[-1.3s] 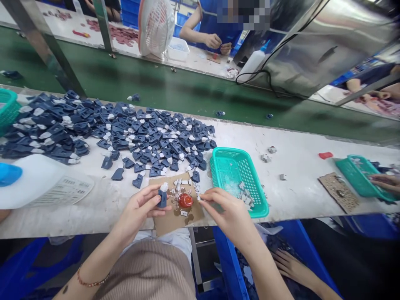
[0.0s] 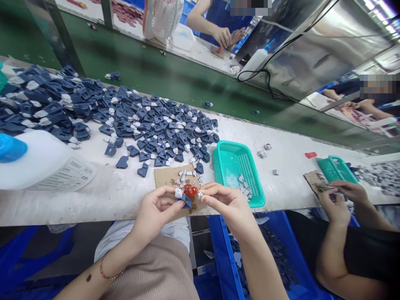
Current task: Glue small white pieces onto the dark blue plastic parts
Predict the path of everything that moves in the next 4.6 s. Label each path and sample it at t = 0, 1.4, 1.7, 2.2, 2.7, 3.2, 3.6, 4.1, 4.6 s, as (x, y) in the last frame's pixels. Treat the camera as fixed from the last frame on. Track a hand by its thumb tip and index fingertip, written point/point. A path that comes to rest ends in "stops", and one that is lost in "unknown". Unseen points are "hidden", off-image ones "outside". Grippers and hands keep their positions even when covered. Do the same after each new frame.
dark blue plastic part with white tip: (184, 198) (183, 202) (184, 201) (149, 113) (135, 94) (123, 79) stops
dark blue plastic part with white tip: (208, 104) (208, 104) (208, 104) (208, 104) (208, 104) (217, 64) (243, 88) (173, 191) (172, 194)
small white piece: (200, 195) (196, 205) (203, 204) hidden hidden hidden hidden hidden hidden
left hand: (187, 202)/(182, 195) (197, 207)/(192, 201) (201, 204)/(207, 198) (177, 109)/(174, 107) (159, 81)/(157, 80) (175, 87)/(174, 85) (202, 113)/(197, 109) (178, 192)/(173, 184) (179, 195)/(172, 188)
right hand: (201, 197)/(200, 197) (197, 193)/(180, 190) (210, 192)/(193, 181) (250, 179)/(240, 178) (247, 179)/(238, 180) (245, 181)/(239, 180) (240, 179)/(236, 178) (198, 191)/(193, 193) (198, 189)/(193, 195)

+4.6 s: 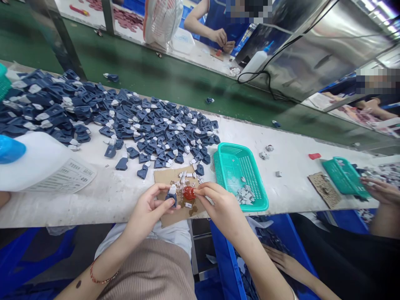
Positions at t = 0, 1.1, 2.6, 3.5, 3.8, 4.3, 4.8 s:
dark blue plastic part with white tip: (172, 196) (186, 200) (186, 180) hidden hidden (115, 83) (115, 83)
dark blue plastic part with white tip: (210, 100) (210, 100) (210, 100) (210, 100) (210, 100) (179, 66) (190, 120)
small white piece: (194, 192) (195, 206) hidden hidden hidden hidden hidden
left hand: (178, 197)/(172, 190) (194, 206)/(184, 197) (207, 186)/(203, 172) unknown
right hand: (198, 191)/(193, 198) (197, 207)/(196, 205) (222, 186)/(194, 181) (250, 182)/(240, 180) (245, 178)/(241, 182) (249, 178)/(242, 177) (244, 178)/(236, 178)

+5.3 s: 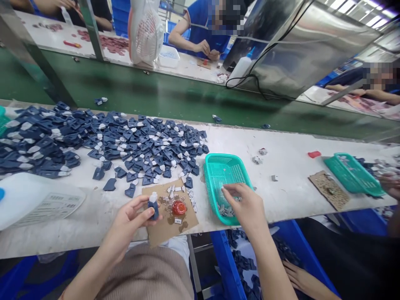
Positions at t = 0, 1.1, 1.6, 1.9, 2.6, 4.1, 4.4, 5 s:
dark blue plastic part with white tip: (153, 206) (162, 213) (172, 214) (170, 215) (172, 217) hidden (91, 100) (91, 100)
dark blue plastic part with white tip: (217, 118) (217, 118) (217, 118) (217, 118) (217, 118) (217, 118) (217, 118) (154, 108)
small white piece: (223, 188) (179, 206) (173, 217) (170, 223) (171, 228) hidden hidden hidden
left hand: (155, 204)/(154, 198) (162, 217)/(159, 212) (171, 221)/(166, 214) (169, 225)/(164, 218) (172, 232)/(168, 224) (142, 104)/(140, 102) (160, 112)/(166, 106) (157, 111)/(158, 110)
right hand: (223, 188)/(220, 190) (182, 206)/(178, 211) (174, 219)/(173, 216) (172, 225)/(169, 223) (170, 216)/(159, 213) (252, 203)/(236, 198) (233, 185)/(225, 182) (222, 186)/(216, 188)

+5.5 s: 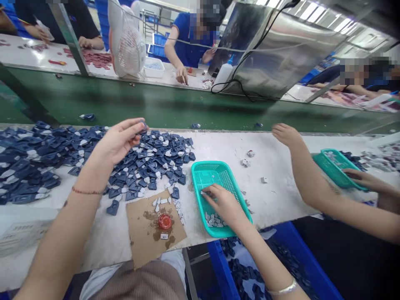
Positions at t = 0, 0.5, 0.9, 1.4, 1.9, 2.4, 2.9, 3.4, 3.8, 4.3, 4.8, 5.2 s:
dark blue plastic part with white tip: (143, 127) (125, 227) (125, 241) (123, 238) (133, 239) (138, 237) (148, 237) (150, 231) (161, 229) hidden hidden hidden
dark blue plastic part with white tip: (196, 126) (196, 126) (196, 126) (196, 126) (196, 126) (196, 126) (196, 126) (196, 126) (196, 126) (196, 126) (127, 123) (122, 108)
small white piece: hidden (170, 221) (161, 223) (161, 222) (150, 236) (138, 245) (149, 243) (160, 241) (168, 239) hidden hidden hidden
left hand: (146, 126)/(145, 122) (138, 222)/(139, 210) (138, 238)/(143, 230) (136, 236)/(135, 229) (138, 240)/(142, 230) (137, 245)/(141, 233) (139, 249)/(142, 240) (149, 250)/(151, 239) (165, 240)/(174, 231) (122, 123)/(122, 120) (131, 120)/(128, 119) (130, 111)/(127, 110)
right hand: (205, 193)/(201, 193) (176, 222)/(173, 224) (164, 221)/(165, 232) (164, 220)/(164, 230) (149, 238)/(151, 237) (141, 247)/(137, 246) (142, 237)/(134, 227) (148, 232)/(136, 220) (175, 227)/(160, 215) (223, 209)/(217, 205) (218, 197)/(211, 200) (221, 194)/(211, 191)

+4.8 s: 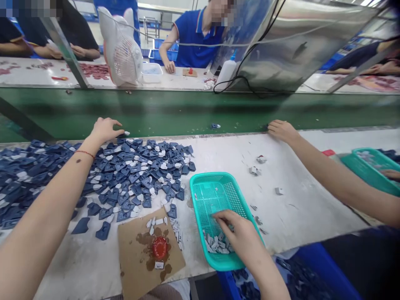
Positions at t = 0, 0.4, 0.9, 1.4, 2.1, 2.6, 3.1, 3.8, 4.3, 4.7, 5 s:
dark blue plastic part with white tip: (123, 133) (117, 121) (126, 185) (120, 251) (126, 254) (128, 254) (135, 262) (126, 274) (123, 281) (122, 286) (118, 259)
small white piece: hidden hidden hidden (193, 224) (149, 249) (152, 249) (138, 265) (121, 289) (126, 291) (129, 292) hidden
left hand: (125, 132)/(123, 130) (122, 123)/(119, 122) (129, 182)/(131, 174) (117, 254)/(122, 240) (121, 259)/(124, 250) (123, 258)/(127, 248) (128, 273)/(132, 257) (123, 286)/(125, 270) (123, 292)/(122, 282) (131, 293)/(133, 284) (124, 255)/(132, 248)
right hand: (220, 218)/(213, 220) (224, 213)/(212, 209) (217, 215)/(213, 212) (193, 227)/(193, 224) (151, 249)/(150, 257) (153, 249)/(152, 259) (138, 268)/(140, 261) (122, 292)/(121, 283) (121, 276)/(115, 262) (127, 277)/(119, 261) (201, 244)/(193, 236)

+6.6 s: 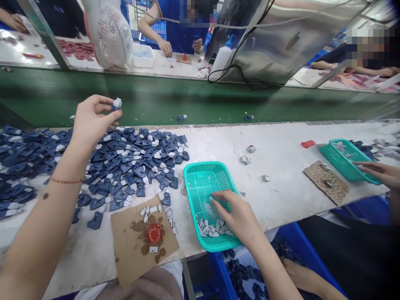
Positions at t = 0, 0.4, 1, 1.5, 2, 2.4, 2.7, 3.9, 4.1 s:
dark blue plastic part with white tip: (116, 105) (114, 189) (109, 240) (125, 246) (125, 245) (126, 244) (124, 253) (120, 271) (122, 263)
small white piece: hidden hidden (202, 201) (145, 236) (143, 235) (145, 232) (140, 249) hidden hidden
left hand: (122, 112)/(115, 104) (116, 195)/(115, 182) (105, 245)/(109, 234) (118, 255)/(121, 242) (119, 252)/(121, 242) (120, 252)/(122, 241) (116, 266)/(119, 252) (117, 284)/(118, 274) (124, 276)/(124, 266)
right hand: (214, 199)/(211, 198) (212, 202)/(207, 206) (203, 202)/(203, 202) (148, 236)/(145, 240) (146, 234)/(146, 242) (147, 234)/(146, 241) (137, 252)/(141, 244) (117, 268)/(112, 258) (121, 260)/(114, 252)

